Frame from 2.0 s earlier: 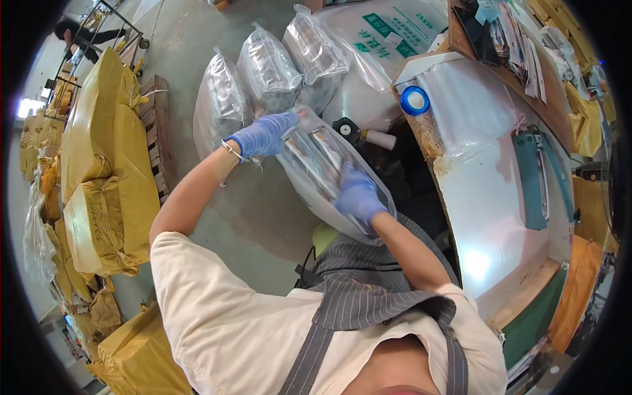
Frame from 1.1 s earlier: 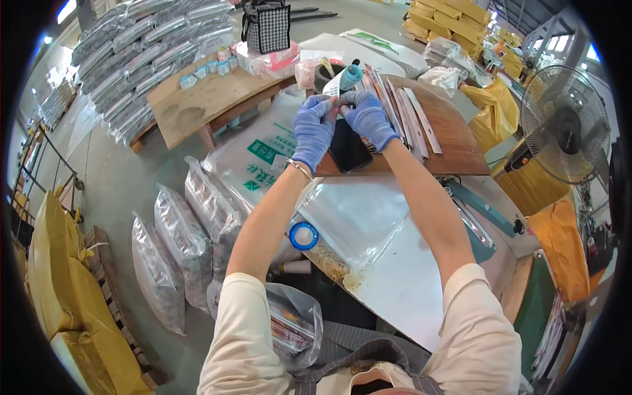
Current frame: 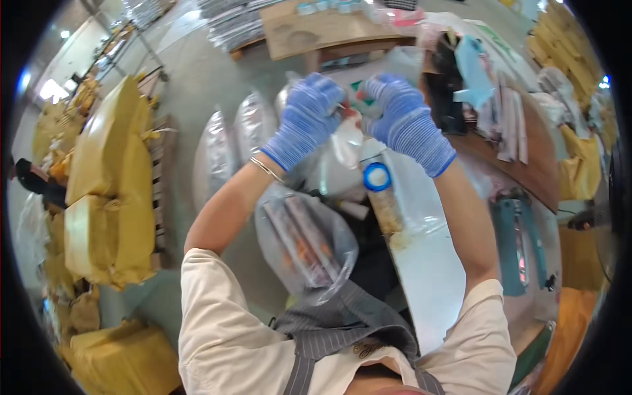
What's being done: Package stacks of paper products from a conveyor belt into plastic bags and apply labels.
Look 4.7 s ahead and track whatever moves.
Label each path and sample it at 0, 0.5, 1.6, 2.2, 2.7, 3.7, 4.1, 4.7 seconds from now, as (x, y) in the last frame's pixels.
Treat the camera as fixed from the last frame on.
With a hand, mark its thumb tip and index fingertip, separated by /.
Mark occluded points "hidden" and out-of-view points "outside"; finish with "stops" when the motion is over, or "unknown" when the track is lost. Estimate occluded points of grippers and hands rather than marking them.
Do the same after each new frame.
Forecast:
full closed plastic sack: (215, 156) (204, 158) (176, 173) (174, 173) (178, 157) hidden hidden hidden
small white label: (348, 136) (318, 161) (220, 182) hidden hidden hidden hidden hidden
bundle of long printed paper packets: hidden hidden hidden hidden hidden (489, 383) (482, 385) (493, 344)
left hand: (346, 110)/(342, 105) (234, 132)/(225, 135) (170, 178)/(154, 173) (169, 183)/(162, 176) (179, 173)/(171, 169) (516, 294)/(517, 287) (511, 294)/(513, 293) (558, 302)/(561, 307)
right hand: (372, 115)/(373, 96) (325, 147)/(327, 145) (226, 174)/(228, 175) (213, 185)/(218, 181) (191, 203)/(186, 200) unknown

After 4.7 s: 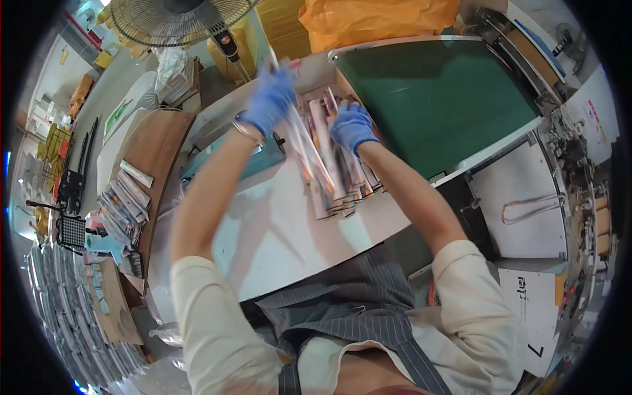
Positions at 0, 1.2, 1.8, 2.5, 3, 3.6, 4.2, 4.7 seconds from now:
bundle of long printed paper packets: (331, 153) (308, 223) (306, 288) (297, 291) (294, 296) (296, 304) (305, 301) (314, 300)
clear plastic bag: hidden hidden hidden (185, 254) (185, 254) (213, 239) (219, 244) (254, 246)
left hand: (279, 84)/(285, 76) (253, 201)/(304, 184) (280, 261)/(302, 247) (209, 282)/(204, 279) (190, 281)/(187, 280) (245, 258)/(245, 260) (229, 276)/(210, 259) (287, 293)/(280, 282)
right hand: (332, 114)/(341, 100) (317, 260)/(317, 172) (271, 248)/(256, 241) (269, 254)/(267, 258) (262, 260)/(262, 263) (250, 268)/(254, 270) (271, 258)/(270, 261) (294, 269)/(287, 266)

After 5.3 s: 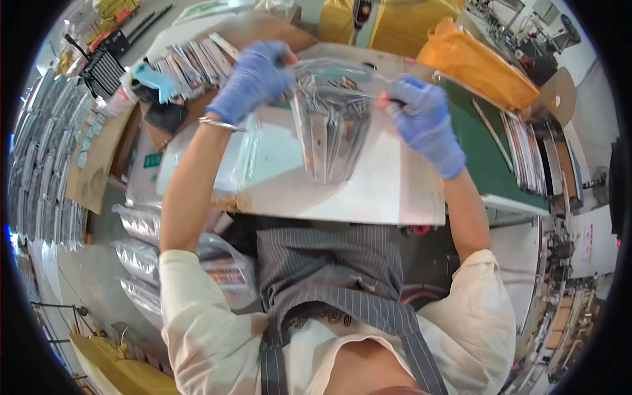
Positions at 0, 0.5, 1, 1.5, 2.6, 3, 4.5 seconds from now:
bundle of long printed paper packets: (331, 128) (345, 128) (358, 158) (330, 144) (302, 167) (295, 164) (311, 157)
clear plastic bag: (333, 117) (345, 124) (359, 148) (331, 139) (303, 163) (296, 161) (312, 153)
teal heat sealer: (317, 91) (317, 91) (318, 81) (322, 88) (331, 86) stops
clear plastic bag: hidden (219, 139) (219, 139) (219, 139) (241, 139) (249, 135) (265, 146)
bundle of long printed paper packets: (525, 153) (525, 153) (525, 153) (525, 153) (525, 153) (525, 153) (497, 125)
left hand: (288, 81)/(289, 77) (353, 144)/(349, 105) (360, 123)/(358, 118) (324, 119)/(324, 119) (244, 139)/(241, 136) (245, 150)/(242, 139) (409, 108)/(396, 100)
right hand: (378, 119)/(375, 104) (361, 114)/(365, 103) (355, 43)/(361, 41) (369, 68)/(369, 66) (287, 140)/(288, 137) (287, 164)/(290, 149) (473, 117)/(482, 117)

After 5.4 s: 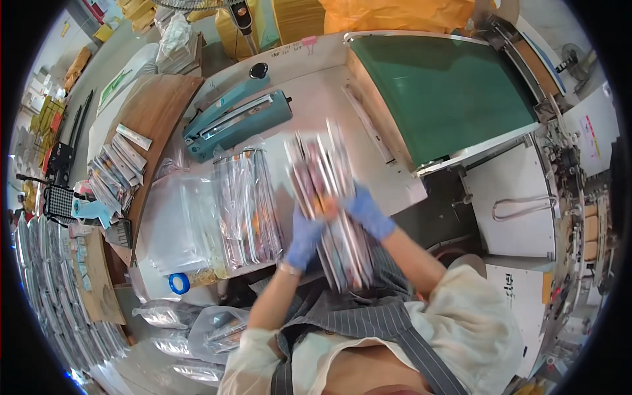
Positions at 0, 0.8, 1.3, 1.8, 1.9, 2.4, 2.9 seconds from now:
clear plastic bag: (207, 217) hidden hidden (207, 217) (213, 218) (311, 220) (283, 175)
bundle of long printed paper packets: (329, 207) (349, 123) (356, 231) (294, 316) (289, 313) (326, 296) (242, 266)
left hand: (335, 208)/(326, 194) (286, 153)/(281, 128) (321, 200)/(328, 188) (237, 222)/(229, 208) (244, 239)/(239, 219) (331, 289)/(341, 279) (226, 148)/(225, 144)
right hand: (331, 197)/(334, 180) (322, 175)/(325, 95) (319, 182)/(310, 153) (280, 225)/(271, 225) (265, 230)/(255, 230) (364, 270)/(350, 261) (344, 158)/(351, 142)

